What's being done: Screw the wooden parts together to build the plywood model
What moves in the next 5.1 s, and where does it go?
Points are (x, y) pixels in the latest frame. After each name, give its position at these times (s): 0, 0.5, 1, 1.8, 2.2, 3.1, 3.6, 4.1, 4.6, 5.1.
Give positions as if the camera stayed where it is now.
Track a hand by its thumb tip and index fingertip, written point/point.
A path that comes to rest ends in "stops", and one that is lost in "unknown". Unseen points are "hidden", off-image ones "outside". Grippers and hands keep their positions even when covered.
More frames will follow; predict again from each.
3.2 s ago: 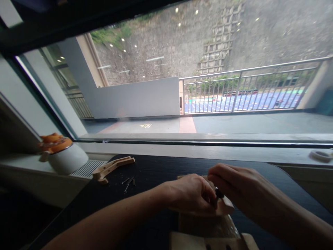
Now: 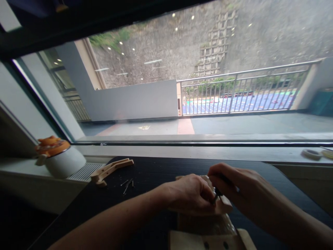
black-handled screwdriver: (217, 192) (215, 193) (216, 190) (215, 191) (218, 186) (216, 184) stops
left hand: (220, 213)/(208, 215) (212, 212)/(209, 212) (211, 209)/(211, 212) (220, 215)/(210, 210) (219, 212)/(211, 211) (218, 209)/(214, 211) (216, 209)/(212, 211) (214, 209)/(215, 209) (215, 209)/(211, 210) (216, 209)/(209, 210)
right hand: (212, 179)/(214, 185) (209, 179)/(210, 186) (210, 179)/(214, 185) (214, 181)/(211, 183) (215, 180)/(210, 175) (219, 178)/(208, 168) (217, 177)/(207, 168) (216, 174)/(210, 166) (216, 177)/(211, 170) (219, 180)/(208, 170)

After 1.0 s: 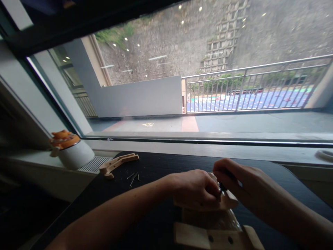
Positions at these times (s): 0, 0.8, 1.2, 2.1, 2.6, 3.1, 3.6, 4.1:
black-handled screwdriver: (222, 187) (222, 188) (224, 182) (223, 181) stops
left hand: (217, 204)/(216, 208) (225, 211)/(215, 206) (224, 208)/(216, 206) (223, 206)/(219, 207) stops
right hand: (216, 175)/(221, 181) (221, 177)/(217, 179) (221, 176)/(216, 171) (226, 175)/(215, 164) (223, 174)/(214, 164) (223, 171)/(217, 162) (223, 173)/(217, 167) (226, 177)/(214, 166)

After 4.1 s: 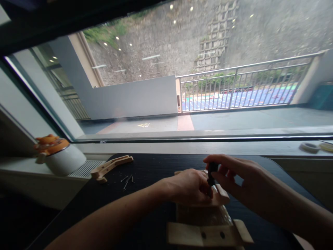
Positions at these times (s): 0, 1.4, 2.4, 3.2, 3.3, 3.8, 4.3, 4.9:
left hand: (213, 201)/(207, 203) (213, 198)/(213, 200) (212, 199)/(211, 203) (212, 200)/(211, 203) (213, 200)/(212, 203) (213, 200)/(210, 204) (214, 201)/(210, 205) (202, 193)/(210, 200)

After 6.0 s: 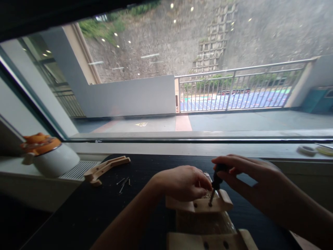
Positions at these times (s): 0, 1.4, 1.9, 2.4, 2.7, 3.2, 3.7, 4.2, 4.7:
left hand: (205, 195)/(213, 198) (220, 195)/(215, 194) (220, 197)/(214, 197) (219, 197)/(213, 197) (221, 197)/(213, 197) (222, 199)/(212, 197) (222, 199)/(213, 199) (224, 200)/(224, 200) (224, 200)/(222, 201)
right hand: (222, 174)/(213, 164) (220, 177)/(210, 170) (220, 179)/(210, 173) (221, 179)/(209, 173) (219, 179)/(210, 173) (221, 181)/(212, 174) (221, 180)/(212, 173) (225, 182)/(216, 175) (223, 179)/(214, 176)

